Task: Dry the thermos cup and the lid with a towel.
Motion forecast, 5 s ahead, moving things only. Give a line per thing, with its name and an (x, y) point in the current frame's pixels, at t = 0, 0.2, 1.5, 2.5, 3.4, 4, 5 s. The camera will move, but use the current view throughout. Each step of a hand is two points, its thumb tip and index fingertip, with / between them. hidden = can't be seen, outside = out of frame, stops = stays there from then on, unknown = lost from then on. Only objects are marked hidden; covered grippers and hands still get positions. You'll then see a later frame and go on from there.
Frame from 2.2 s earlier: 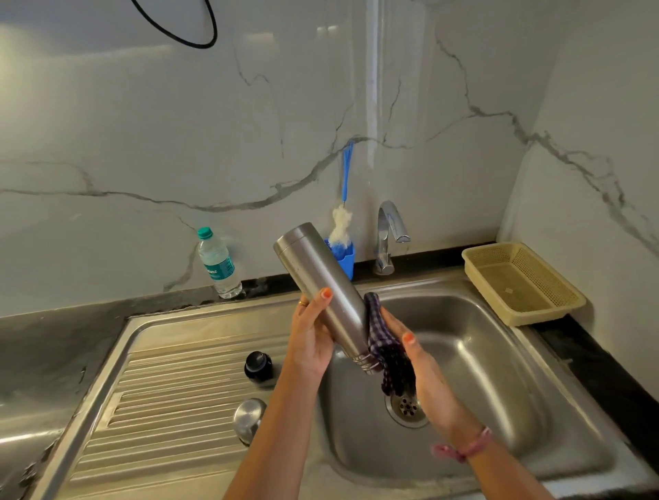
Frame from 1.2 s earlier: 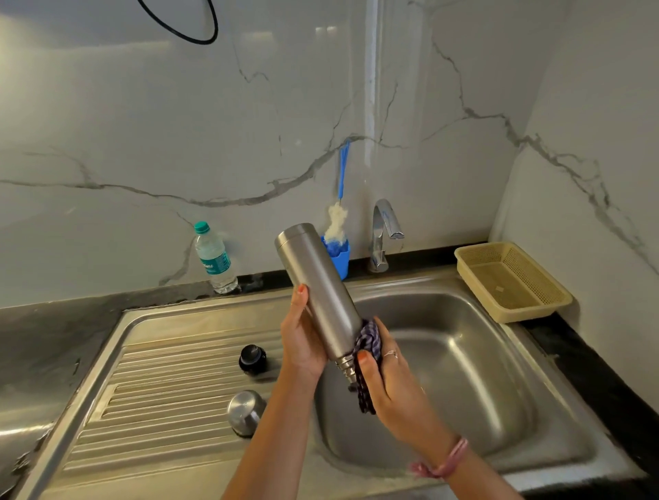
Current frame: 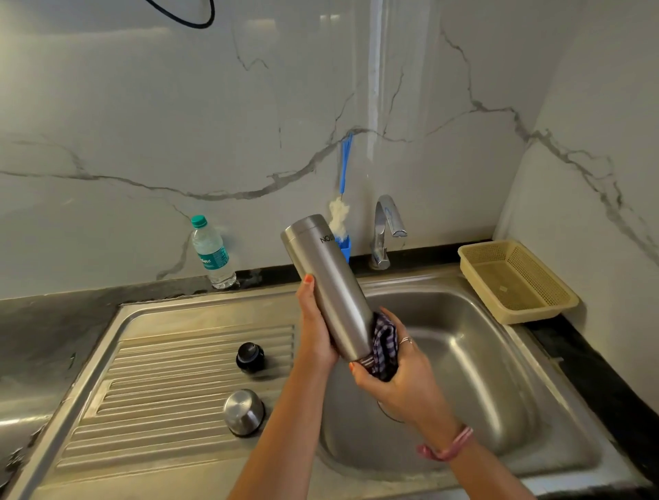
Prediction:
stainless steel thermos: (332, 289) (338, 295) (354, 339) (345, 309) (353, 336) (334, 307) (309, 319)
purple checkered towel: (383, 347) (391, 339) (346, 269) (382, 321) (334, 268) (388, 339) (332, 322)
left hand: (318, 274)/(344, 281) (291, 255)/(327, 262) (318, 277)/(349, 274) (304, 260)/(335, 264) (305, 270)/(349, 260) (261, 274)/(299, 257) (249, 293)/(283, 280)
right hand: (351, 368)/(377, 306) (365, 365)/(387, 296) (340, 276)/(355, 233) (371, 340)/(386, 281) (325, 272)/(333, 224) (364, 361)/(382, 295) (320, 328)/(325, 284)

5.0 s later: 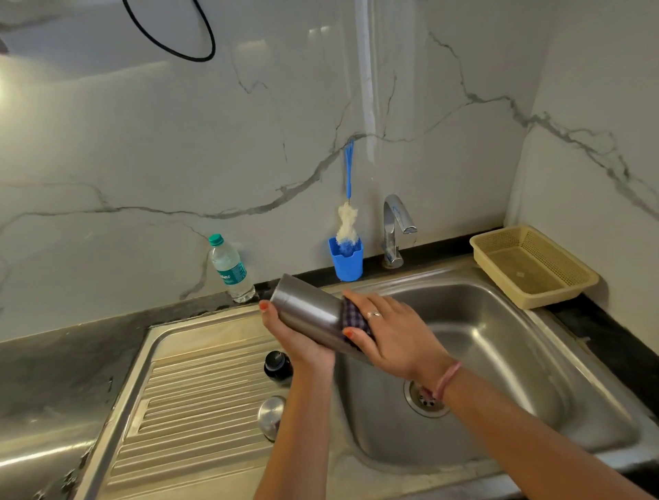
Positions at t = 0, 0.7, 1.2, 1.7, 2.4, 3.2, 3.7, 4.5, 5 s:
stainless steel thermos: (332, 321) (341, 316) (332, 313) (323, 316) (330, 304) (347, 320) (327, 301) (337, 299) (341, 316)
purple checkered towel: (354, 321) (396, 344) (339, 311) (380, 342) (367, 321) (324, 264) (371, 324) (396, 333) (336, 265)
left hand: (272, 301)/(303, 285) (274, 291)/(307, 273) (283, 298)/(320, 281) (259, 293)/(288, 278) (268, 272)/(309, 256) (315, 265)/(340, 249) (291, 276)/(316, 255) (295, 269)/(305, 254) (330, 274)/(341, 258)
right hand: (344, 326)/(343, 285) (376, 365)/(386, 306) (318, 325)/(328, 269) (361, 350)/(368, 303) (343, 353)/(353, 277) (304, 267)/(319, 225) (351, 338)/(360, 281) (370, 354)/(384, 295) (318, 263)/(329, 229)

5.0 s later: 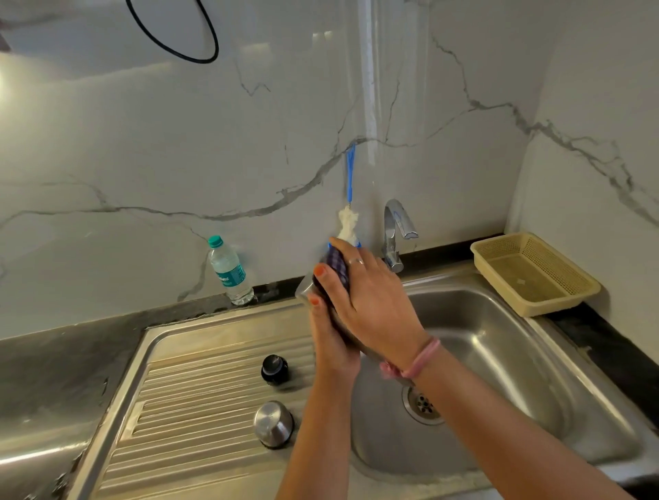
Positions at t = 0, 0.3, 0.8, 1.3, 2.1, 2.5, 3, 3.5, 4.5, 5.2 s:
stainless steel thermos: (340, 322) (333, 307) (354, 332) (337, 315) (351, 322) (330, 304) (331, 309) (325, 302) (335, 294) (336, 288)
purple checkered towel: (336, 270) (348, 304) (349, 270) (392, 349) (345, 267) (365, 328) (412, 366) (395, 345) (412, 364) (402, 352)
left hand: (330, 279)/(341, 263) (323, 284)/(337, 266) (346, 285)/(357, 263) (297, 283)/(320, 259) (328, 269)/(340, 261) (277, 266)/(296, 262) (291, 259)/(301, 250) (275, 253)/(278, 265) (319, 259)/(331, 242) (354, 272)/(333, 263)
right hand: (318, 269)/(329, 233) (334, 307)/(343, 264) (333, 270)/(338, 233) (362, 375)/(375, 308) (329, 263)/(334, 232) (343, 336)/(355, 289) (398, 292)/(377, 318) (384, 372)/(392, 303) (383, 377)/(382, 333) (377, 369)/(385, 326)

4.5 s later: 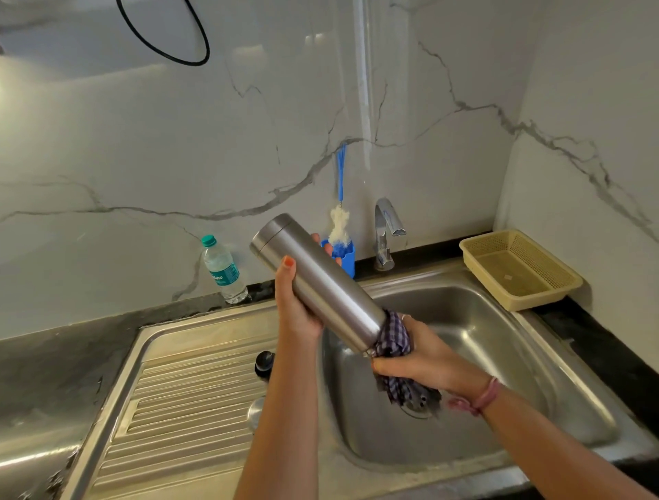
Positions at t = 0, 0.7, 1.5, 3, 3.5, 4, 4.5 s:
stainless steel thermos: (323, 289) (325, 283) (328, 294) (333, 292) (366, 332) (312, 297) (326, 292)
purple checkered towel: (398, 356) (388, 344) (396, 381) (378, 327) (346, 270) (381, 349) (373, 340)
left hand: (307, 254)/(319, 239) (341, 267)/(323, 260) (335, 290)/(349, 269) (294, 282)/(339, 269) (338, 287)/(358, 280) (268, 283)/(314, 264) (311, 265)/(323, 264)
right hand: (370, 368)/(370, 326) (365, 360)/(373, 320) (363, 376)/(358, 359) (336, 351)/(395, 278) (307, 236)/(330, 236) (348, 361)/(364, 307) (345, 350)/(362, 286)

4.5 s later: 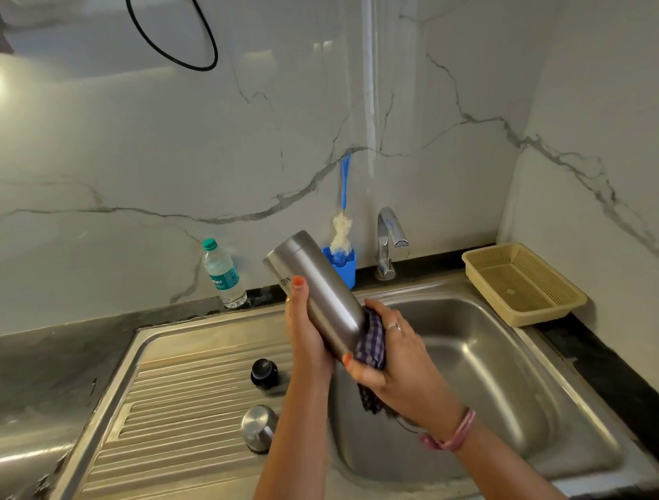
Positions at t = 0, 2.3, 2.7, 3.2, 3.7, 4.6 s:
stainless steel thermos: (325, 302) (370, 339) (378, 343) (379, 345) (352, 336) (343, 329)
purple checkered towel: (372, 354) (428, 395) (399, 340) (412, 341) (431, 422) (409, 361)
left hand: (312, 275)/(324, 273) (322, 254)/(341, 236) (357, 276)/(345, 259) (348, 284)/(357, 256) (296, 270)/(328, 236) (309, 305)/(297, 279)
right hand: (343, 364)/(362, 297) (380, 394)/(362, 353) (356, 353)/(369, 292) (370, 341)/(362, 295) (400, 407)/(377, 395) (386, 389)/(381, 332)

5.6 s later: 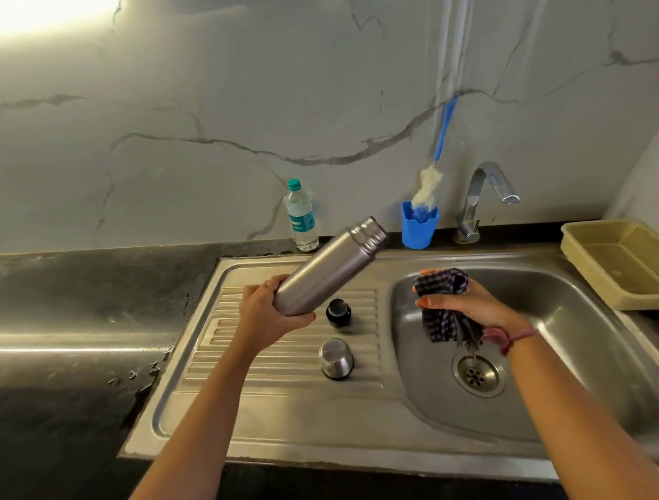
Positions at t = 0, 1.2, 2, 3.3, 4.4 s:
stainless steel thermos: (327, 270) (263, 283) (263, 293) stops
purple checkered towel: (447, 305) (407, 322) (416, 328) (482, 339) (540, 304)
black thermos stopper lid: (339, 312) (339, 312) (339, 312) (407, 296) (514, 300)
left hand: (314, 317)/(289, 276) (294, 320)/(266, 306) (305, 322)/(239, 304) (423, 316)/(411, 298) (516, 292)/(518, 291)
right hand: (420, 303)/(420, 280) (402, 304)/(408, 289) (412, 308)/(419, 295) (480, 320)/(472, 320) (532, 313)/(521, 270)

